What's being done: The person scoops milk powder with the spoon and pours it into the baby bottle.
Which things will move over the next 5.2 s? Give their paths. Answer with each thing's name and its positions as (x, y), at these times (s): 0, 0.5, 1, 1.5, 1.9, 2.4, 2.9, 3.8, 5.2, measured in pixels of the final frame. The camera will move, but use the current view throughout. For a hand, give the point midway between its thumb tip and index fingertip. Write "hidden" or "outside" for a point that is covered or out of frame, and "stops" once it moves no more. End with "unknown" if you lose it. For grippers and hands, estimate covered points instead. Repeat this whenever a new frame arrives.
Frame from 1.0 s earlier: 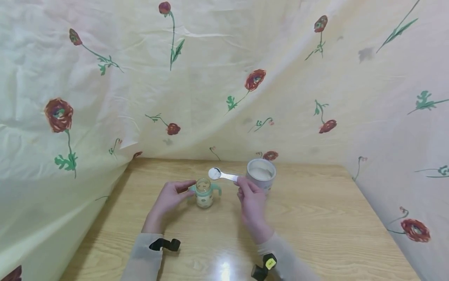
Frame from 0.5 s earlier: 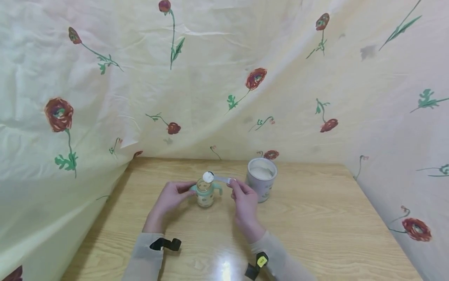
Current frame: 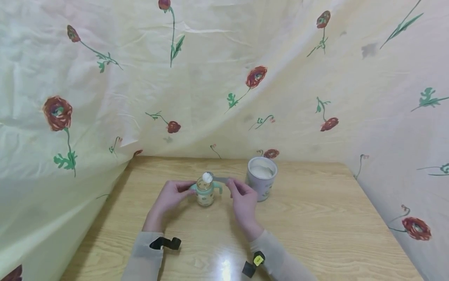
metal measuring spoon: (217, 179) (217, 179) (215, 183) (214, 185) (215, 186) (213, 187) (215, 186) (214, 184) (271, 168)
left hand: (204, 187) (204, 187) (203, 187) (204, 188) (203, 188) (204, 188) (204, 188) (204, 188) (251, 171)
right hand: (237, 179) (235, 180) (230, 184) (225, 190) (225, 190) (223, 192) (225, 191) (228, 186) (287, 169)

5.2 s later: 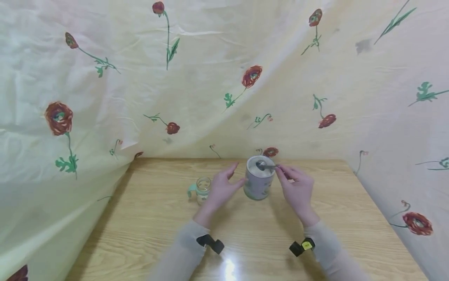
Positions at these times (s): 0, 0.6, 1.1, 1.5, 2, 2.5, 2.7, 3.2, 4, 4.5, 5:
metal measuring spoon: (269, 166) (260, 168) (258, 170) (257, 170) (260, 168) (265, 170) (265, 171) (265, 169) (269, 168) (269, 167) (268, 164)
left hand: (250, 170) (262, 169) (261, 169) (260, 169) (261, 170) (261, 170) (261, 170) (261, 170) (261, 170) (251, 168) (227, 173)
right hand: (284, 167) (270, 170) (265, 173) (263, 174) (273, 163) (283, 168) (285, 171) (285, 171) (290, 170) stops

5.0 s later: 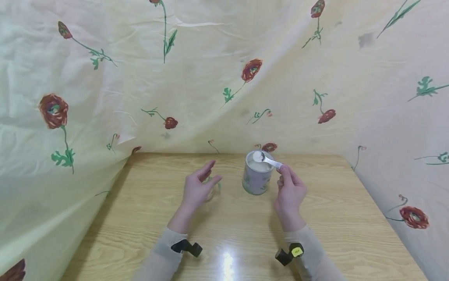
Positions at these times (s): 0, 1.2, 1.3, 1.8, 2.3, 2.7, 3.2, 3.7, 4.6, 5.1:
metal measuring spoon: (267, 160) (217, 165) (216, 166) (212, 170) (212, 173) (210, 179) (210, 180) (209, 181) (211, 180) (219, 168)
left hand: (226, 169) (198, 176) (198, 177) (202, 181) stops
right hand: (289, 164) (239, 165) (237, 165) (230, 170) (225, 173) (220, 179) (219, 182) (220, 184) (221, 181) (239, 166)

